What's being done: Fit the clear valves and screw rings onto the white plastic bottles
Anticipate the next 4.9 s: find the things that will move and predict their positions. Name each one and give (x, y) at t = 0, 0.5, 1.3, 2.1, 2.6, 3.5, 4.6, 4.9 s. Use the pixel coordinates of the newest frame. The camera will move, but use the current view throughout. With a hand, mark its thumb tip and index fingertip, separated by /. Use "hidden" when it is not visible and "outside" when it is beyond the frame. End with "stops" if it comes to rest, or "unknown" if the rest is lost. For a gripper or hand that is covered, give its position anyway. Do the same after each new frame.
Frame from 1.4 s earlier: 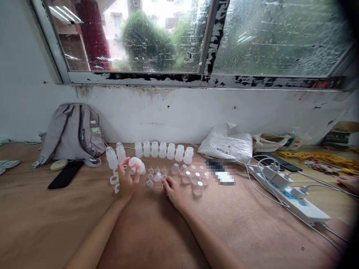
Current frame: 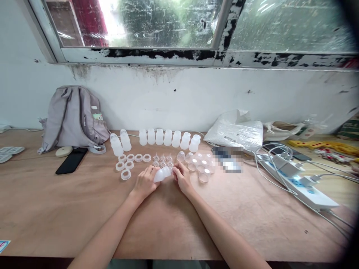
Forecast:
clear dome cap: (181, 157) (181, 157) (181, 157) (181, 157) (181, 157) (179, 160) (176, 165) (175, 167)
left hand: (157, 179)/(160, 170) (158, 179)/(162, 170) (160, 179)/(161, 170) (167, 181)/(162, 170) (166, 179)/(161, 167) (164, 177)/(158, 165) (166, 182)/(165, 169) (166, 182)/(166, 170)
right hand: (174, 167)/(175, 171) (173, 165)/(178, 176) (172, 166)/(177, 175) (167, 172)/(165, 168) (166, 171)/(163, 166) (180, 161)/(183, 153) (178, 162)/(180, 160) (176, 164)/(174, 163)

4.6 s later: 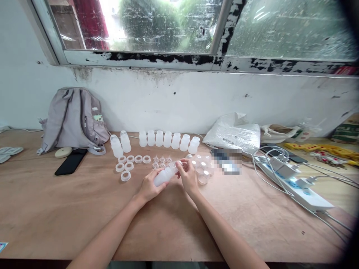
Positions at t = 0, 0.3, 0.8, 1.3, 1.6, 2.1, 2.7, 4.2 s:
white plastic bottle: (162, 178) (161, 178) (164, 185) (165, 184) (164, 183) (170, 177) (165, 186) (136, 142)
screw ring with clear valve fitted: (171, 170) (170, 172) (174, 178) (173, 177) (172, 177) (174, 170) (165, 177) (135, 135)
clear dome cap: (176, 167) (175, 169) (180, 175) (178, 174) (177, 174) (176, 167) (165, 173) (134, 131)
left hand: (166, 183)/(165, 171) (166, 183)/(166, 171) (170, 190)/(170, 178) (171, 188)/(170, 177) (170, 188)/(169, 177) (170, 181)/(170, 170) (168, 193)/(162, 180) (139, 133)/(135, 131)
right hand: (178, 163)/(180, 162) (176, 165)/(174, 165) (178, 169)/(178, 175) (178, 168)/(178, 175) (175, 168)/(176, 175) (178, 163)/(175, 168) (177, 165)/(176, 162) (169, 170)/(168, 169)

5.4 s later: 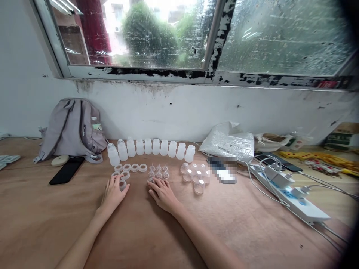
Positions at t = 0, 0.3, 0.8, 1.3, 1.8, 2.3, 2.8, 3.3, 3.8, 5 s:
white screw ring: (122, 184) (131, 182) (154, 188) (153, 188) (156, 186) (159, 185) (160, 185) (155, 186) (150, 183) (164, 169)
clear nipple valve: (150, 181) (152, 188) (154, 188) (153, 189) (157, 187) (159, 186) (160, 187) (156, 187) (153, 184) (165, 172)
left hand: (127, 183)/(125, 175) (135, 183)/(134, 174) (156, 189)/(158, 183) (158, 189)/(156, 180) (154, 181)/(155, 182) (158, 186)/(159, 182) (157, 190)/(160, 185) (153, 186)/(156, 182) (149, 179)/(154, 179) (140, 148)/(140, 141)
right hand: (152, 191)/(148, 184) (156, 189)/(153, 193) (165, 179)/(162, 185) (164, 180)/(162, 186) (161, 191)/(156, 182) (162, 186)/(162, 185) (161, 186)/(161, 184) (158, 185)/(156, 184) (157, 186)/(155, 188) (168, 174)/(168, 178)

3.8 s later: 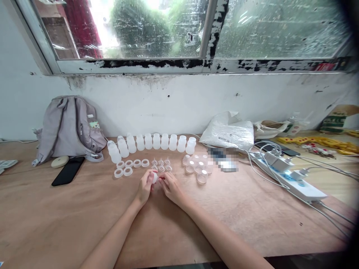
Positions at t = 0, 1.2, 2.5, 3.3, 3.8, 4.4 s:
white screw ring: (154, 177) (167, 162) (167, 172) (162, 180) stops
clear nipple valve: (156, 178) (169, 165) (169, 172) (166, 178) stops
white plastic bottle: (140, 143) (142, 142) (157, 179) stops
left hand: (153, 174)/(157, 174) (141, 144)/(140, 137) (159, 182)/(157, 171) (163, 187)/(160, 174) (163, 185)/(159, 174) (162, 185)/(157, 173)
right hand: (161, 180)/(159, 182) (171, 168)/(171, 171) (170, 172)/(167, 171) (170, 176)/(169, 181) (167, 174)/(173, 184) (167, 177)/(168, 181)

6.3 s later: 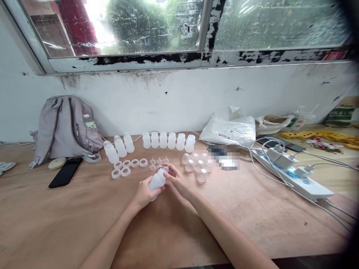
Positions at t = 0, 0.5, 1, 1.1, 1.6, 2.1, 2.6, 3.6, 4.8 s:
white screw ring: (162, 174) (163, 174) (162, 174) (162, 174) (161, 173) (161, 171) (161, 174) (170, 178) (161, 167)
clear nipple valve: (165, 170) (165, 170) (164, 170) (164, 170) (163, 170) (165, 169) (166, 172) (174, 176) (163, 162)
white plastic bottle: (156, 182) (158, 190) (158, 189) (158, 191) (156, 182) (154, 177) (154, 179) (161, 186) (156, 178)
clear dome cap: (201, 176) (201, 176) (201, 176) (201, 176) (201, 176) (201, 175) (174, 168) (175, 175) (163, 163)
left hand: (163, 187)/(160, 185) (164, 186)/(164, 189) (165, 188)/(164, 190) (165, 188)/(164, 193) (162, 186)/(159, 178) (157, 183)/(152, 174) (156, 185)/(153, 173) (163, 191)/(161, 180) (153, 182)/(153, 171)
right hand: (166, 172)/(163, 165) (165, 174)/(161, 168) (165, 175)/(159, 168) (166, 175)/(159, 168) (160, 178)/(157, 167) (200, 171)/(199, 165) (179, 165)/(178, 160) (175, 173)/(173, 171) (174, 173)/(171, 170)

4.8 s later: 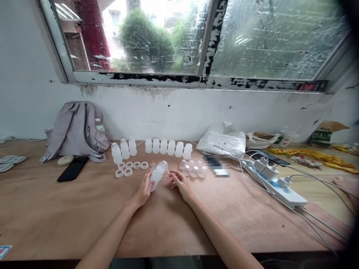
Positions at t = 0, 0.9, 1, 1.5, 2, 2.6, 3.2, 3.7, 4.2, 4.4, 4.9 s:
white screw ring: (162, 168) (150, 174) (150, 174) (142, 137) (141, 140) stops
clear nipple valve: (163, 164) (150, 171) (149, 170) (141, 134) hidden hidden (141, 137) stops
white plastic bottle: (156, 178) (151, 185) (150, 184) (143, 145) stops
clear dome cap: (163, 164) (150, 170) (150, 169) (142, 133) (141, 137) stops
white screw ring: (144, 165) (144, 165) (144, 165) (144, 165) (144, 165) (144, 165) (147, 167) (156, 176) (157, 180) stops
clear nipple valve: (166, 171) (166, 171) (166, 171) (166, 171) (166, 171) (166, 171) (166, 170) (160, 173) (158, 180) stops
left hand: (153, 181)/(154, 172) (151, 174)/(151, 165) (151, 171)/(151, 165) (145, 134)/(142, 133) (143, 138)/(141, 136) (143, 138)/(143, 133) (149, 169)/(150, 167) (156, 180)/(158, 171) (158, 183)/(161, 176) (159, 184)/(161, 177) (158, 180)/(160, 178)
right hand: (173, 174)/(170, 172) (172, 179)/(170, 178) (172, 179)/(170, 178) (169, 170)/(166, 169) (169, 170)/(166, 169) (170, 170)/(167, 169) (166, 172)/(165, 169) (164, 174)/(162, 168) stops

